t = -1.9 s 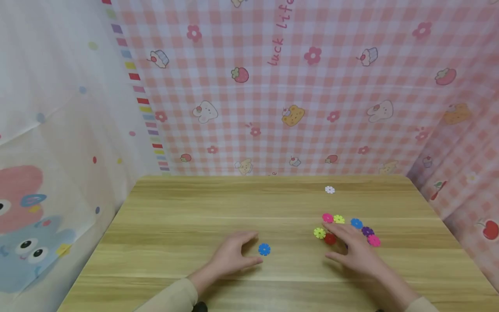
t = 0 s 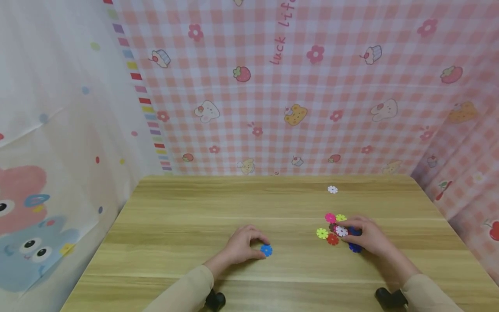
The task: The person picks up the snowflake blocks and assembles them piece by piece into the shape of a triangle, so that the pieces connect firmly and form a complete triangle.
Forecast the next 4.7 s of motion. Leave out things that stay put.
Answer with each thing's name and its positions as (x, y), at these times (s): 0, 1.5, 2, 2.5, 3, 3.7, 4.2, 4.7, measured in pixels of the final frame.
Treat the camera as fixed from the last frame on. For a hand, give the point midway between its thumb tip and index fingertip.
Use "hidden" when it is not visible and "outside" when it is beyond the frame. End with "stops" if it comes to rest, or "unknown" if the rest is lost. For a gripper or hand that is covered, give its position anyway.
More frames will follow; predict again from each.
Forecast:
light blue snowflake block: (267, 250) (265, 248) (269, 239) (273, 237) (273, 230) (274, 227) stops
white snowflake block: (341, 231) (324, 231) (305, 235) (288, 235) (283, 229) (280, 223) stops
left hand: (266, 245) (264, 242) (267, 235) (271, 233) (271, 227) (271, 224) (270, 222) (275, 223)
right hand: (333, 228) (316, 228) (299, 230) (284, 230) (279, 223) (278, 219) (279, 216) (281, 220)

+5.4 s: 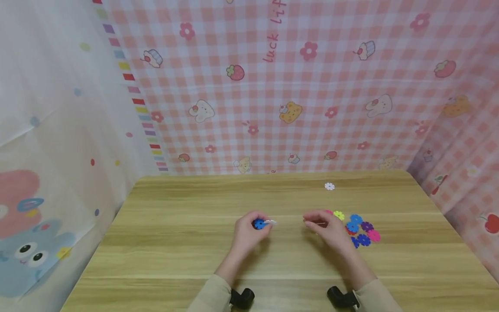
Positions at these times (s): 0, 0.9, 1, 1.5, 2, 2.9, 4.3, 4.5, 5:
white snowflake block: (270, 223) (268, 224) (268, 224) (268, 225) (269, 225) (270, 226) (277, 232) stops
pink snowflake block: (373, 235) (373, 235) (373, 235) (373, 234) (377, 233) (329, 229) (287, 231) (286, 231) (281, 230)
left hand: (269, 221) (267, 222) (266, 222) (267, 224) (268, 224) (269, 225) (276, 230) (276, 230) (280, 227)
right hand: (301, 216) (371, 227) (371, 228) (368, 231) (370, 228) (325, 224) (286, 226) (285, 225) (282, 223)

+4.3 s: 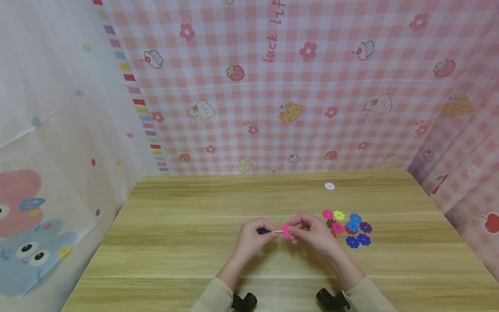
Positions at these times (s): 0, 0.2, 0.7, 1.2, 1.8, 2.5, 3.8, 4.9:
pink snowflake block: (287, 231) (286, 231) (281, 229) (279, 228) (277, 230) stops
purple snowflake block: (366, 227) (366, 227) (366, 227) (366, 227) (366, 227) (366, 227) (371, 226) (316, 227)
right hand: (286, 225) (285, 225) (282, 223) (294, 223) (348, 218) (361, 221) (365, 221) (313, 223)

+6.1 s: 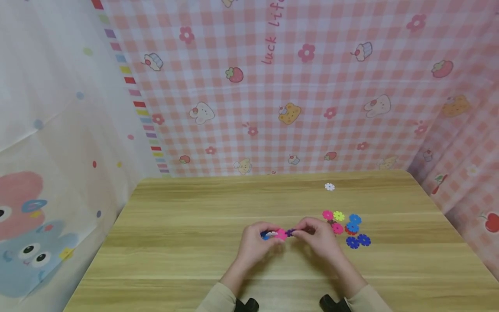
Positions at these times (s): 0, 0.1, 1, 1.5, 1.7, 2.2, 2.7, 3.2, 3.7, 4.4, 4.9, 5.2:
light blue snowflake block: (266, 236) (266, 236) (265, 232) (265, 224) (266, 211) (254, 216) (249, 215) stops
white snowflake block: (273, 233) (273, 233) (270, 229) (273, 223) (276, 214) (263, 218) (259, 217) (258, 217) (257, 217) stops
pink snowflake block: (281, 234) (281, 234) (277, 230) (282, 224) (284, 219) (272, 222) (269, 221) (267, 222) (267, 222) (266, 225) stops
purple snowflake block: (290, 232) (289, 232) (284, 228) (292, 224) (292, 221) (282, 222) (278, 222) (276, 222) (276, 222) (275, 226) stops
light blue snowflake block: (352, 227) (352, 227) (352, 227) (352, 227) (352, 227) (352, 227) (352, 227) (352, 227) (352, 227) (358, 225) (346, 222) (318, 225)
left hand: (280, 231) (280, 232) (280, 226) (273, 218) (272, 219) (274, 217) (271, 217) (269, 217) (269, 217) (268, 221) stops
right hand: (290, 228) (290, 228) (285, 225) (292, 222) (293, 219) (286, 220) (327, 214) (353, 219) (346, 222) (349, 220) (341, 216) (316, 220)

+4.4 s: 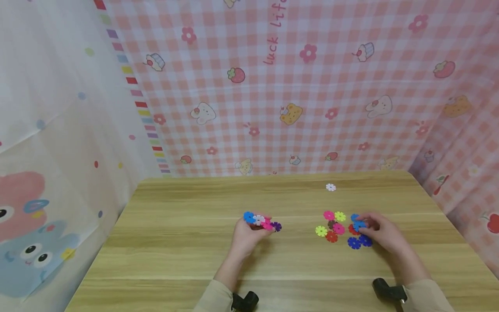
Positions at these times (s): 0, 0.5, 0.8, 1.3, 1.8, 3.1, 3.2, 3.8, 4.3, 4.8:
light blue snowflake block: (249, 217) (248, 218) (249, 218) (255, 220) (255, 221) (254, 221) (255, 218) (273, 195) (280, 195) (279, 194)
white snowflake block: (259, 219) (257, 220) (259, 221) (264, 223) (264, 223) (263, 224) (264, 222) (277, 202) stops
pink snowflake block: (267, 225) (266, 226) (268, 227) (273, 229) (273, 229) (272, 230) (272, 229) (279, 210) stops
light blue snowflake block: (359, 225) (348, 223) (320, 226) (296, 233) (292, 230) (287, 237) (287, 236) (285, 228) (280, 227) (279, 229)
left hand: (270, 221) (269, 222) (270, 222) (275, 223) (275, 223) (275, 226) (275, 223) (280, 225) stops
right hand: (351, 221) (342, 217) (317, 220) (294, 228) (288, 225) (285, 230) (285, 229) (288, 224) (284, 226) (289, 225)

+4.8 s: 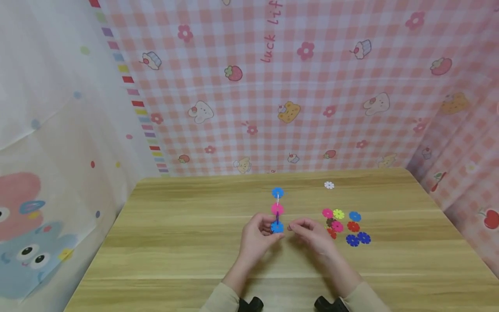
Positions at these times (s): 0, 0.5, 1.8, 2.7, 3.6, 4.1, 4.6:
light blue snowflake block: (355, 217) (355, 217) (355, 216) (356, 215) (287, 230) (282, 231) (280, 228)
right hand: (287, 223) (324, 218) (347, 212) (351, 210) (289, 226) (283, 228) (282, 226)

